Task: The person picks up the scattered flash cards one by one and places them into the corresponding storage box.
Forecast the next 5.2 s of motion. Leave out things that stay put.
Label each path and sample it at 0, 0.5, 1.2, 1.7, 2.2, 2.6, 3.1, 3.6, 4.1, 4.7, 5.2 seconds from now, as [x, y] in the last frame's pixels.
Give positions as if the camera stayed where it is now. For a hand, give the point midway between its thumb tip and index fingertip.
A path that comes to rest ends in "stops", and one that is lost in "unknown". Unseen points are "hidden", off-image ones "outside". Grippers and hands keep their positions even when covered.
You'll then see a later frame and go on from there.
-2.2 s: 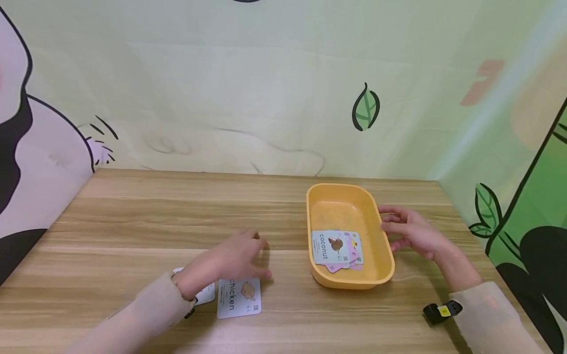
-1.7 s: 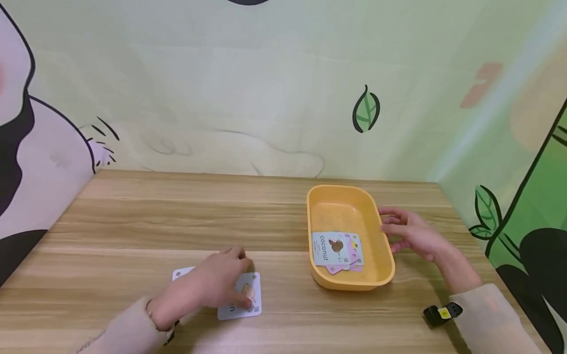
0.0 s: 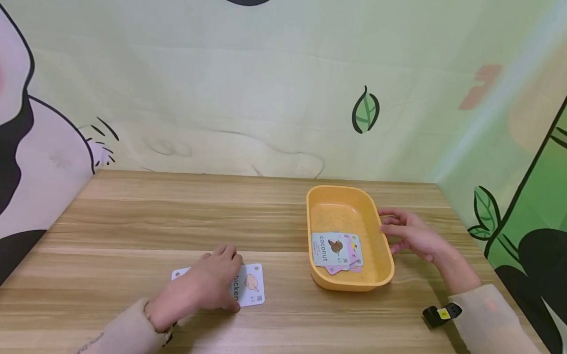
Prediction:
chicken flash card: [244, 285] [245, 286] [249, 280] [258, 276] [271, 260] [282, 248] [302, 236] [314, 237] [316, 241] [323, 247] [323, 247]
left hand: [241, 278] [242, 275] [243, 259] [250, 256] [258, 244] [267, 235] [288, 224] [299, 223] [303, 223] [304, 222] [291, 227]

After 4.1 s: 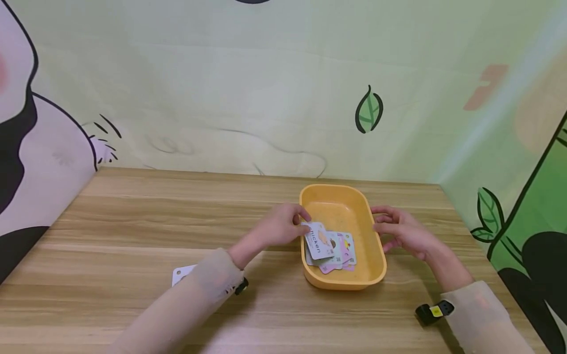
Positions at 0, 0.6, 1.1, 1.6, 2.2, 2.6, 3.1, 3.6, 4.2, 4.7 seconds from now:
meat flash card: [183, 274] [183, 274] [183, 274] [183, 274] [183, 274] [195, 287] [194, 286] [195, 287] [208, 286] [242, 266]
left hand: [305, 223] [306, 222] [293, 226] [264, 244] [217, 265] [207, 274] [205, 275] [204, 270] [210, 260] [235, 243]

